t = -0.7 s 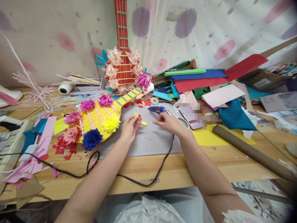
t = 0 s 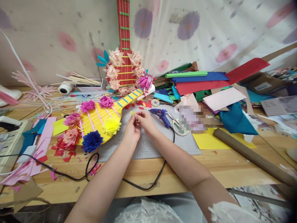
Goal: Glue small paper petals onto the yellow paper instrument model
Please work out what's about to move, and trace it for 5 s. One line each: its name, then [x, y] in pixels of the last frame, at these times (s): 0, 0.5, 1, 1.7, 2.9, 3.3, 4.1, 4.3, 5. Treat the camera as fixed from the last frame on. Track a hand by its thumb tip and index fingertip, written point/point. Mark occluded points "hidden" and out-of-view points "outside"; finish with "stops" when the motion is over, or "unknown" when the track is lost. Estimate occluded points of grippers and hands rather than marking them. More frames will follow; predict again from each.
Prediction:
small yellow paper petal: [133, 113] [135, 112] [138, 121] [131, 107] hidden hidden hidden hidden hidden
left hand: [135, 116]/[135, 115] [139, 118]/[136, 115] [136, 121]/[137, 110] [128, 105]/[124, 99] [115, 100]/[115, 103] [118, 100]/[118, 103] [121, 102]/[120, 105] stops
right hand: [133, 115]/[136, 115] [137, 111]/[138, 111] [141, 120]/[140, 120] [132, 107]/[136, 102] [122, 108]/[120, 104] [122, 109]/[119, 103] [122, 110]/[119, 104] [124, 110]/[121, 102] [125, 113]/[124, 105]

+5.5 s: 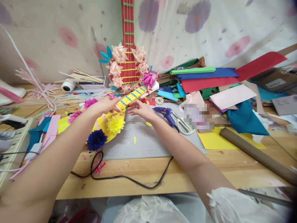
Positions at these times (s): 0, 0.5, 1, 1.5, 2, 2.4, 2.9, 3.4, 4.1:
blue hot glue gun: [165, 112] [165, 112] [165, 112] [165, 112] [165, 112] [166, 112] [166, 112] [161, 118] [162, 118]
small yellow paper petal: hidden [149, 124] [148, 125] [147, 122] stops
left hand: [125, 99]/[120, 103] [148, 120]/[147, 113] [146, 124]/[146, 119] [143, 121]/[144, 119] [146, 123]/[147, 119] [143, 119]/[142, 119] stops
right hand: [132, 112]/[132, 106] [150, 125]/[149, 121] [150, 124]/[150, 120] [152, 121]/[150, 118] [151, 123]/[148, 119] [169, 120]/[172, 119] [162, 117]/[164, 120] [158, 123]/[162, 125] [159, 124]/[160, 124]

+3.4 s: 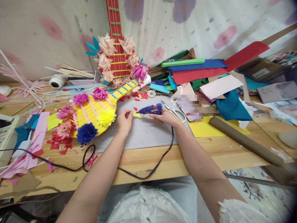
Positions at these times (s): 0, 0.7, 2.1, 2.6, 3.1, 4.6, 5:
blue hot glue gun: [152, 110] [153, 110] [155, 104] [154, 102] stops
small yellow paper petal: [136, 115] [137, 115] [134, 110] [134, 110] [130, 115] [124, 105] [118, 107]
left hand: [132, 112]/[132, 112] [133, 112]/[133, 112] [132, 111]/[130, 110] [133, 111]/[130, 112] [130, 110]/[127, 112] [129, 111]/[127, 111] [93, 84]/[83, 78]
right hand: [149, 115]/[153, 117] [150, 115]/[152, 116] [151, 107]/[155, 109] [160, 102]/[172, 101] [151, 108]/[156, 107] [124, 105]/[127, 103] [118, 108]/[122, 104]

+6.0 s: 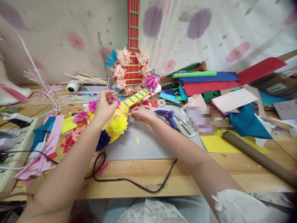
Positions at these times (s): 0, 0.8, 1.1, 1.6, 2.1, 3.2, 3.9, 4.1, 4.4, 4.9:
small yellow paper petal: [129, 114] [130, 104] [129, 104] hidden hidden hidden hidden hidden hidden hidden
left hand: [116, 103]/[113, 94] [130, 112]/[132, 104] [125, 110]/[130, 104] [125, 110]/[130, 105] [121, 104]/[123, 97] [122, 102]/[122, 94] [143, 121]/[149, 112] [145, 128]/[149, 119] [143, 130]/[147, 118] [146, 128]/[149, 121]
right hand: [130, 115]/[132, 113] [135, 110]/[134, 105] [133, 111]/[131, 105] [130, 111]/[127, 105] [131, 107]/[130, 103] [134, 114]/[133, 105] [150, 121]/[149, 119] [151, 125]/[150, 122] [152, 125]/[151, 120] [150, 129]/[147, 120]

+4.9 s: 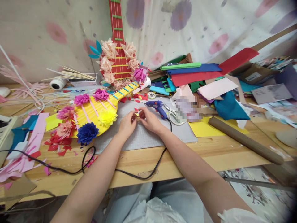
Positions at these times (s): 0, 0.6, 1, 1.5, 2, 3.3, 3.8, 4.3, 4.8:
small yellow paper petal: [137, 115] [133, 115] [134, 113] [136, 115] [136, 115] [137, 115] [137, 114] [141, 114] [104, 99]
left hand: [136, 120]/[139, 113] [135, 115]/[132, 113] [134, 113]/[131, 111] [134, 112]/[130, 111] [134, 113]/[131, 111] [136, 113]/[132, 112] [137, 114]/[133, 112] [142, 114]/[138, 112] [104, 99]/[101, 96]
right hand: [140, 120]/[137, 111] [158, 111]/[163, 109] [151, 108]/[153, 109] [149, 115]/[153, 116] [149, 115]/[154, 117] [150, 115]/[154, 116] [150, 113]/[154, 114] [153, 105]/[156, 110] [154, 104]/[156, 110]

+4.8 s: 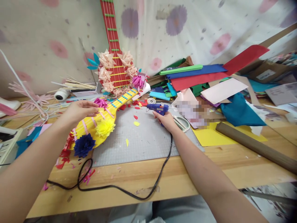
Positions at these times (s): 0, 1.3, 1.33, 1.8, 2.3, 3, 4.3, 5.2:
blue hot glue gun: [158, 108] hidden hidden [159, 108] [158, 108] [157, 109] [153, 116] [154, 115]
left hand: [101, 110]/[98, 107] [110, 113]/[108, 109] [110, 113]/[108, 109] [111, 109]/[111, 110] [110, 99]/[105, 99] [135, 125]/[138, 120] [136, 120]/[135, 119] [138, 122]/[136, 120]

